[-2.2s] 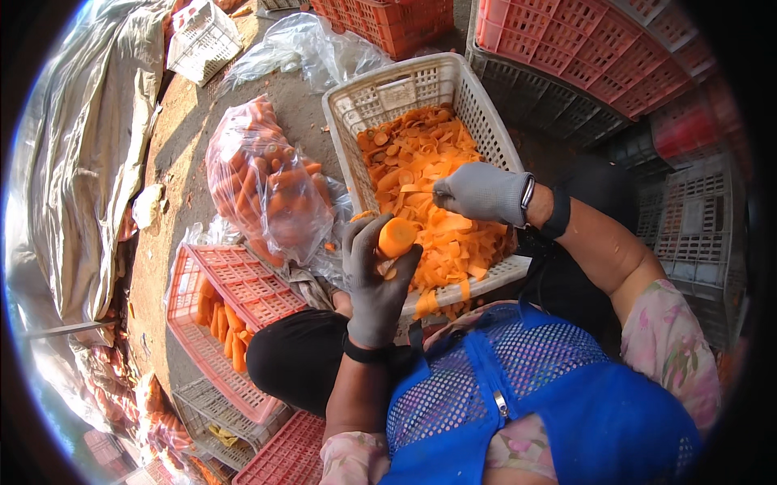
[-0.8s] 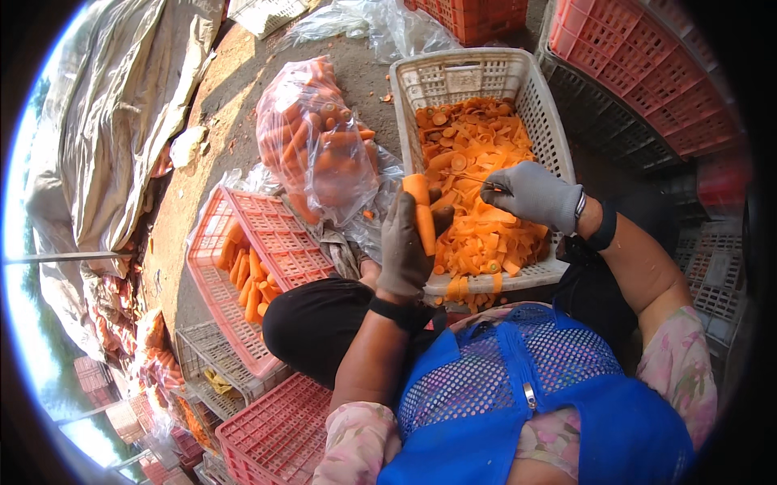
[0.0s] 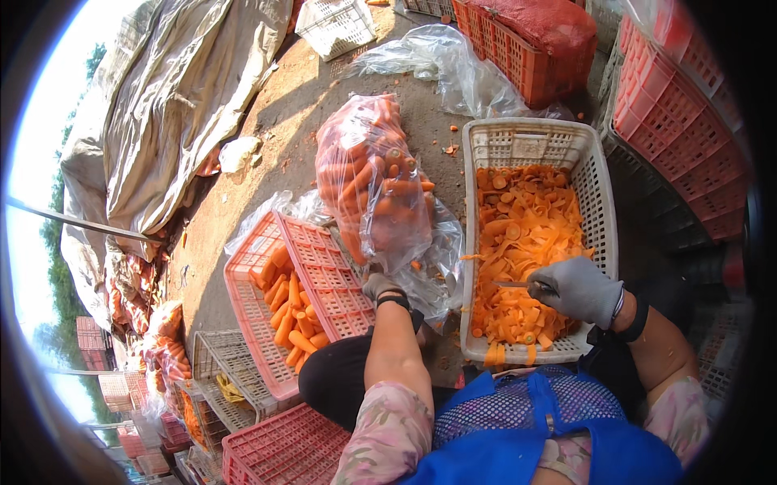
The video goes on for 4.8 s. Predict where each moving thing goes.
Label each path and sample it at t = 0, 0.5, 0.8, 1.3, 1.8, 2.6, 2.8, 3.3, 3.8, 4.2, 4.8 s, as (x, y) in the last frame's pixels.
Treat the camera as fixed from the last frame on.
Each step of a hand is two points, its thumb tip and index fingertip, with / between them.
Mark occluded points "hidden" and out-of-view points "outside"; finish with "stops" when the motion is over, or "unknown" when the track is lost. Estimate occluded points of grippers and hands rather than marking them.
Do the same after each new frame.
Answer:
long tapered carrot: hidden hidden hidden (423, 248) (477, 275) (492, 285) (506, 318) (504, 317) (498, 307) (502, 315) (506, 320)
metal peeler knife: (532, 286) (542, 308) (536, 305) (563, 225) (541, 257) (527, 312) (558, 182) (555, 225) (581, 204) (564, 228) (561, 226)
left hand: (393, 255)/(390, 258) (396, 202)/(395, 198) (404, 224)/(400, 218) (418, 221)/(403, 183) (451, 224)/(484, 224) (480, 234)/(506, 234) (504, 259)/(525, 258) (498, 250)/(527, 266) (483, 252)/(511, 244) (493, 253)/(517, 259) (503, 251)/(532, 263)
right hand: (540, 289)/(544, 280) (551, 312)/(550, 297) (546, 310)/(546, 296) (540, 236)/(533, 239) (516, 286)/(512, 279) (513, 322)/(510, 310) (538, 213)/(540, 200) (530, 251)/(528, 241) (561, 208)/(558, 203) (535, 251)/(537, 240) (532, 245)/(528, 234)

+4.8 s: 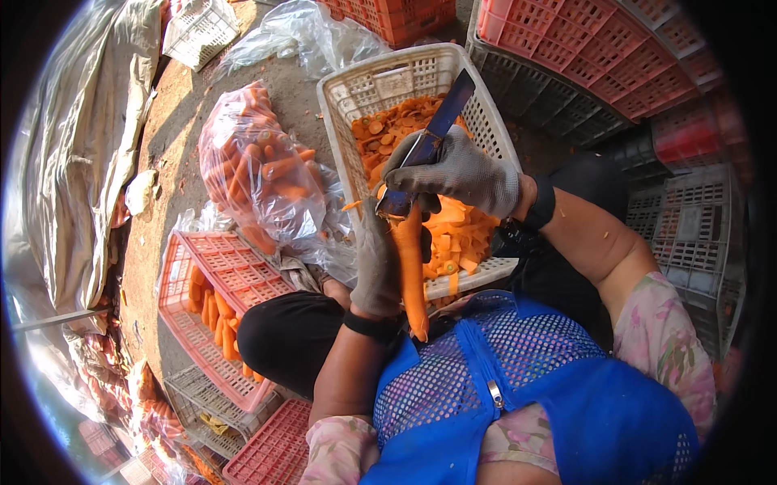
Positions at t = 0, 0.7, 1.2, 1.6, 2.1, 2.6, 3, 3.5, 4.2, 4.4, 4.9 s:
long tapered carrot: (409, 259) (386, 241) (401, 250) (408, 256) (395, 245) (392, 245) (407, 253) (412, 259) (415, 259) (391, 245) (417, 260)
metal peeler knife: (425, 145) (433, 163) (446, 78) (418, 173) (426, 251) (437, 202) (443, 82) (419, 129) (439, 80) (439, 146) (437, 77)
left hand: (377, 192)/(418, 195) (338, 189)/(375, 183) (364, 193)/(402, 188) (374, 198)/(406, 192) (352, 192)/(396, 188) (348, 192)/(392, 187) (367, 196)/(413, 194) (372, 198)/(408, 195) (375, 201)/(418, 205) (341, 199)/(392, 194) (383, 205)/(424, 208)
right hand: (397, 174)/(393, 166) (408, 199)/(405, 194) (416, 100)/(416, 92) (411, 212)/(407, 203) (419, 272)/(414, 261) (418, 240)/(414, 231) (418, 108)/(417, 95) (404, 170)/(403, 160) (404, 114)/(410, 112) (412, 180)/(410, 173) (408, 111)/(408, 101)

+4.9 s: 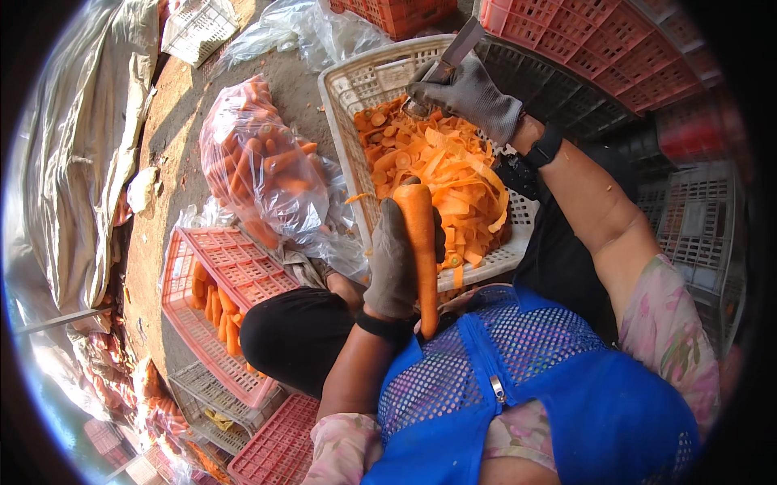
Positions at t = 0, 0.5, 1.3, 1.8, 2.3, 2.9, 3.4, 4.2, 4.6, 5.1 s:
long tapered carrot: (422, 252) (410, 241) (411, 225) (412, 218) (397, 229) (394, 259) (383, 219) (397, 218) (375, 215) (352, 217)
metal peeler knife: (442, 68) (453, 77) (426, 136) (449, 79) (443, 105) (430, 102) (427, 211) (453, 162) (421, 174) (423, 192)
left hand: (388, 197)/(429, 200) (387, 201)/(426, 196) (433, 218)/(405, 190) (429, 220)/(404, 184) (406, 206)/(409, 189) (395, 254)/(416, 224) (425, 220)/(405, 201) (421, 211)/(405, 185) (398, 209)/(402, 210) (349, 205)/(369, 192)
right hand: (413, 102)/(413, 92) (419, 114)/(415, 109) (412, 146)/(414, 136) (425, 104)/(434, 103) (409, 130)/(407, 124) (403, 121)/(402, 126) (430, 207)/(408, 187) (459, 164)/(467, 165) (428, 176)/(428, 167) (428, 202)/(424, 189)

